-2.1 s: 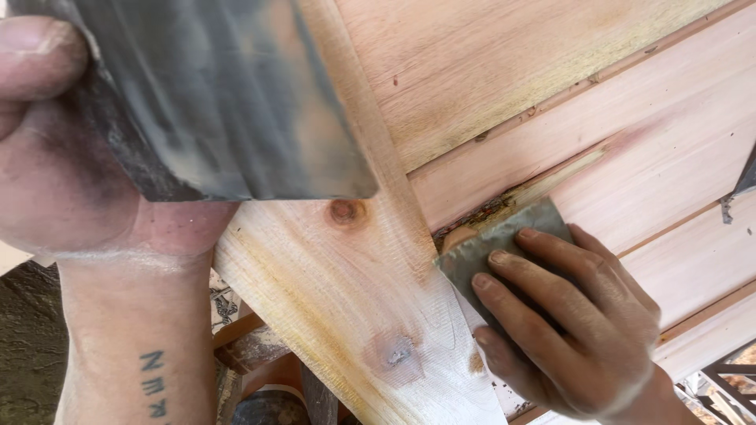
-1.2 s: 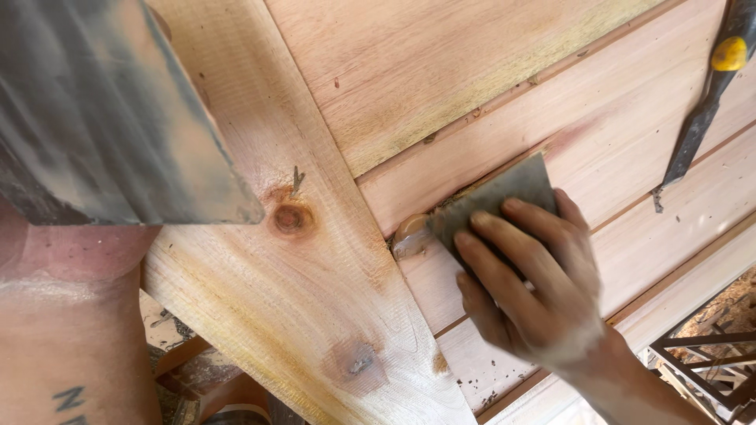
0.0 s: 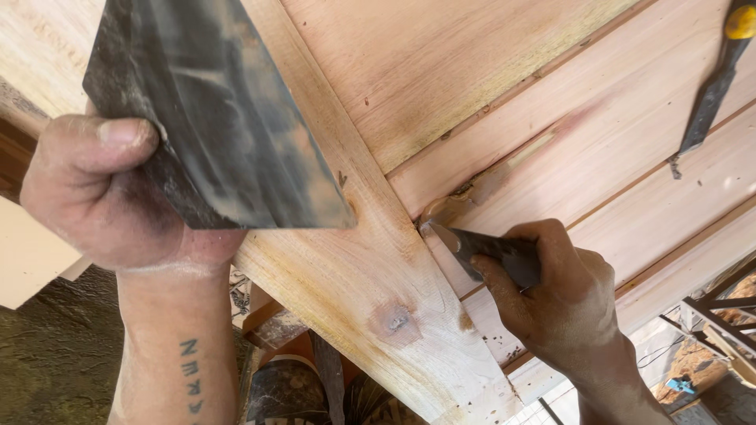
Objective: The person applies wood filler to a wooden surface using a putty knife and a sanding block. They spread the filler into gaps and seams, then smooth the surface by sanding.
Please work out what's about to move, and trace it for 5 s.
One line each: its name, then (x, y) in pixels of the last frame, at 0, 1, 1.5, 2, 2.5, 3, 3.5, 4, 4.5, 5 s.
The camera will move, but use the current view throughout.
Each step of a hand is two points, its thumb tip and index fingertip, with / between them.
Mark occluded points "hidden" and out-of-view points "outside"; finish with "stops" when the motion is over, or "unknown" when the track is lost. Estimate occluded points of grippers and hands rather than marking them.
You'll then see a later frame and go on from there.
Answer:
large dark metal scraper blade: (213, 124) (174, 150) (174, 164) (211, 146) (325, 228) (318, 222) (315, 224) (506, 281) (499, 306) (511, 310)
small dark metal scraper blade: (490, 254) (501, 229) (524, 211) (558, 188) (598, 162) (523, 199) (583, 154) (571, 281) (539, 332) (576, 327)
left hand: (117, 127)/(161, 84) (116, 172)/(187, 133) (132, 176)/(184, 148) (196, 234)/(197, 193) (264, 239)/(274, 216) (250, 240)/(274, 202) (248, 246)/(270, 217) (463, 257)/(477, 220) (466, 291)/(479, 263) (479, 311)/(477, 300)
right hand: (480, 261)/(512, 239) (490, 228)/(527, 225) (516, 205)/(550, 200) (549, 181)/(586, 176) (591, 158)/(630, 156) (512, 198)/(550, 194) (584, 147)/(615, 157) (608, 270)/(560, 218) (546, 323)/(521, 298) (599, 345)/(601, 335)

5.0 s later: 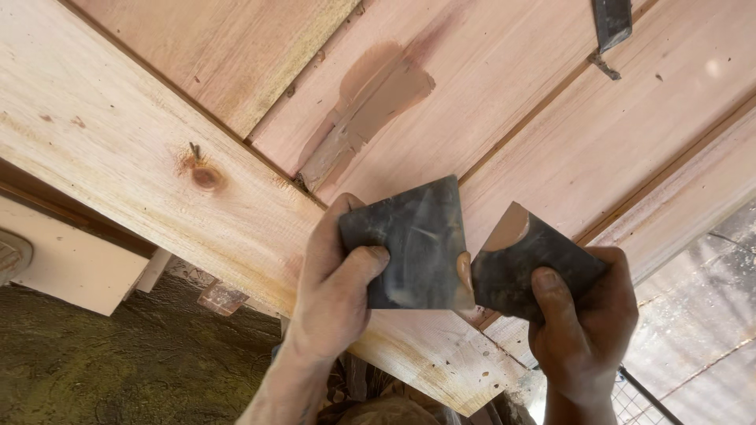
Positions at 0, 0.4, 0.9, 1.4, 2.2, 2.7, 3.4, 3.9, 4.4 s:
large dark metal scraper blade: (410, 248) (417, 254) (420, 287) (392, 292) (384, 287) (392, 281) (431, 329) (360, 257) (207, 180)
small dark metal scraper blade: (529, 266) (489, 346) (495, 362) (519, 341) (512, 313) (483, 326) (530, 344) (519, 325) (500, 255)
left hand: (377, 253)/(370, 242) (384, 258)/(376, 250) (389, 292)/(390, 275) (361, 296)/(362, 273) (357, 280)/(361, 261) (363, 264)/(378, 242) (406, 316)/(411, 298) (333, 269)/(325, 245) (199, 227)/(183, 223)
right hand: (550, 280)/(561, 271) (494, 353)/(520, 344) (505, 360)/(535, 345) (547, 354)/(547, 338) (498, 320)/(525, 276) (467, 340)/(488, 300) (520, 350)/(540, 314) (518, 328)/(531, 309) (570, 239)/(538, 216)

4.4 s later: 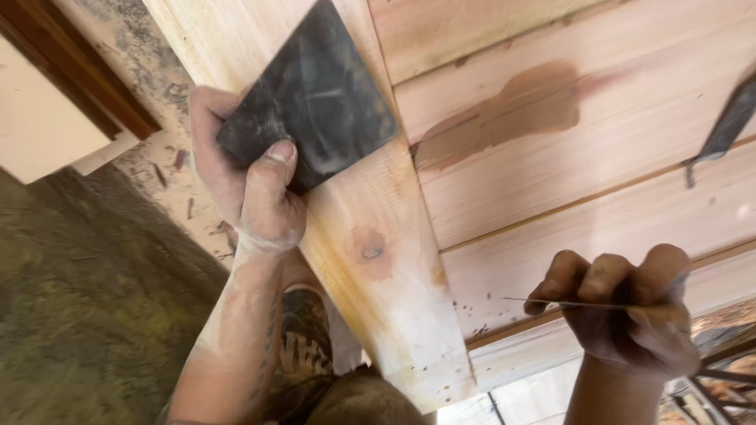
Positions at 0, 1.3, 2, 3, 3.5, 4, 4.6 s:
large dark metal scraper blade: (311, 104) (339, 222) (335, 213) (338, 204) stops
small dark metal scraper blade: (579, 305) (449, 83) (425, 83) (422, 90) (410, 112) (417, 104) (462, 85)
left hand: (278, 151)/(260, 138) (344, 244)/(325, 245) (351, 237)/(310, 230) (346, 224)/(315, 228) (346, 228)/(318, 225) (342, 227)/(314, 231) (342, 224)/(326, 226)
right hand: (656, 316)/(647, 288) (485, 116)/(437, 87) (460, 125)/(407, 95) (465, 121)/(418, 107) (442, 144)/(409, 138) (462, 134)/(431, 129) (494, 114)/(459, 117)

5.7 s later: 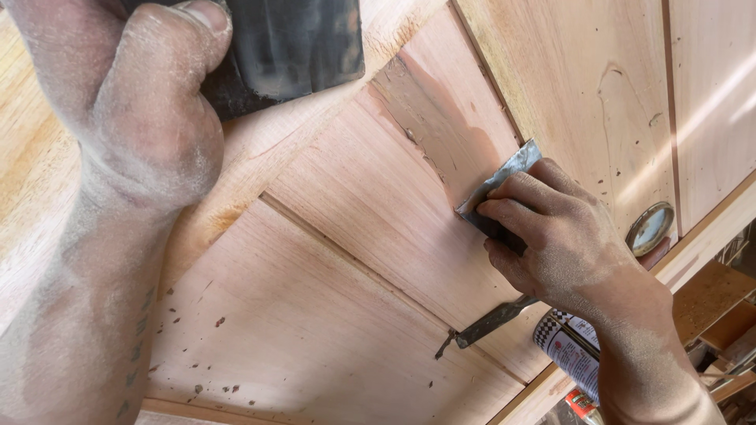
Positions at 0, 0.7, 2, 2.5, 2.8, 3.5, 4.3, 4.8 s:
large dark metal scraper blade: (266, 29) (391, 295) hidden hidden hidden outside (366, 262) (380, 258)
small dark metal scraper blade: (502, 195) (463, 335) (521, 166) (511, 194) (506, 188) (460, 118) (432, 57) (432, 37)
left hand: (164, 66)/(144, 39) (354, 296)/(357, 272) unknown
right hand: (488, 241)/(483, 210) (455, 371)/(460, 315) (544, 166)/(529, 155) (542, 189)/(521, 174) (537, 170)/(520, 167) (480, 100)/(488, 89) (464, 30)/(465, 29) (468, 7)/(470, 20)

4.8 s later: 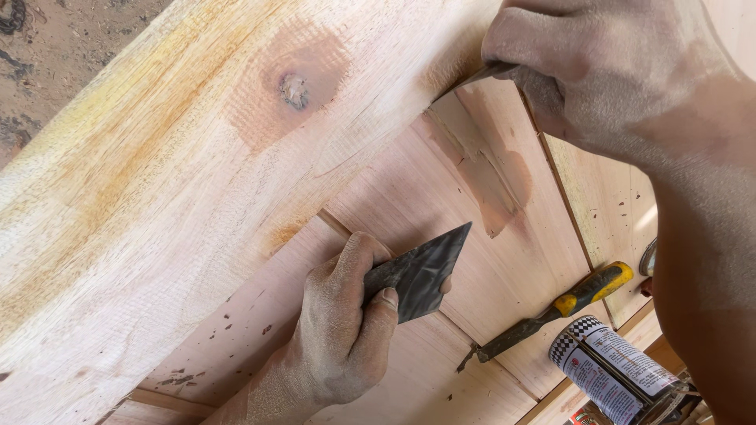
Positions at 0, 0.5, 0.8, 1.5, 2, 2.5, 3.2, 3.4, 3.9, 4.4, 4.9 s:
large dark metal scraper blade: (417, 275) (419, 274) (409, 299) (434, 423) outside outside outside outside outside outside outside
small dark metal scraper blade: (475, 77) (511, 71) (666, 172) outside outside outside outside outside (259, 218) (273, 300) outside
left hand: (383, 293)/(388, 280) (379, 290)/(381, 278) (365, 306)/(372, 292) (400, 398)/(408, 379) outside outside outside outside outside unknown
right hand: (509, 52)/(513, 65) (548, 72)/(558, 80) (642, 186)/(706, 152) outside/(464, 405) outside outside outside outside/(283, 416) (268, 248)/(277, 184) (254, 322)/(275, 279) outside

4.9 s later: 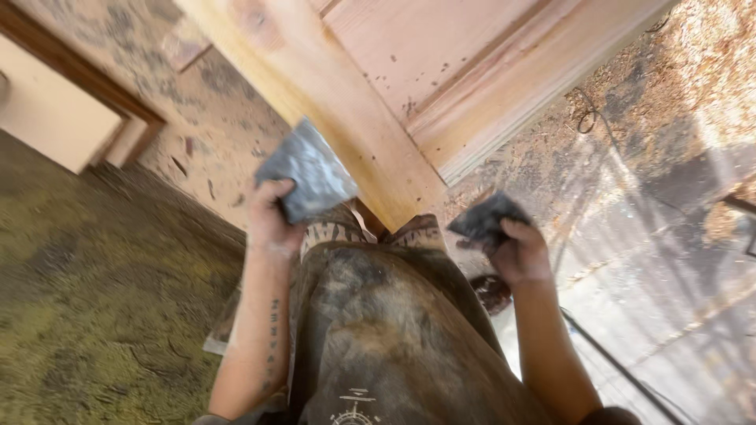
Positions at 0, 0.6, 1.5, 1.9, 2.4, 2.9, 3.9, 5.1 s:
large dark metal scraper blade: (305, 174) (281, 130) (317, 49) (329, 55) (327, 51) (344, 60) (539, 149) outside
small dark metal scraper blade: (488, 220) (429, 234) (395, 200) (408, 192) (383, 230) (401, 224) (597, 179) outside
left hand: (284, 185)/(282, 153) (266, 128)/(283, 108) (316, 26)/(310, 36) (323, 30)/(330, 43) (324, 30)/(324, 45) (333, 43)/(360, 54) (533, 141)/(538, 125) outside
right hand: (510, 219)/(489, 210) (460, 242)/(435, 230) (367, 183)/(387, 179) (389, 181)/(398, 175) (368, 219)/(377, 213) (388, 214)/(394, 211) (577, 211)/(593, 192) outside

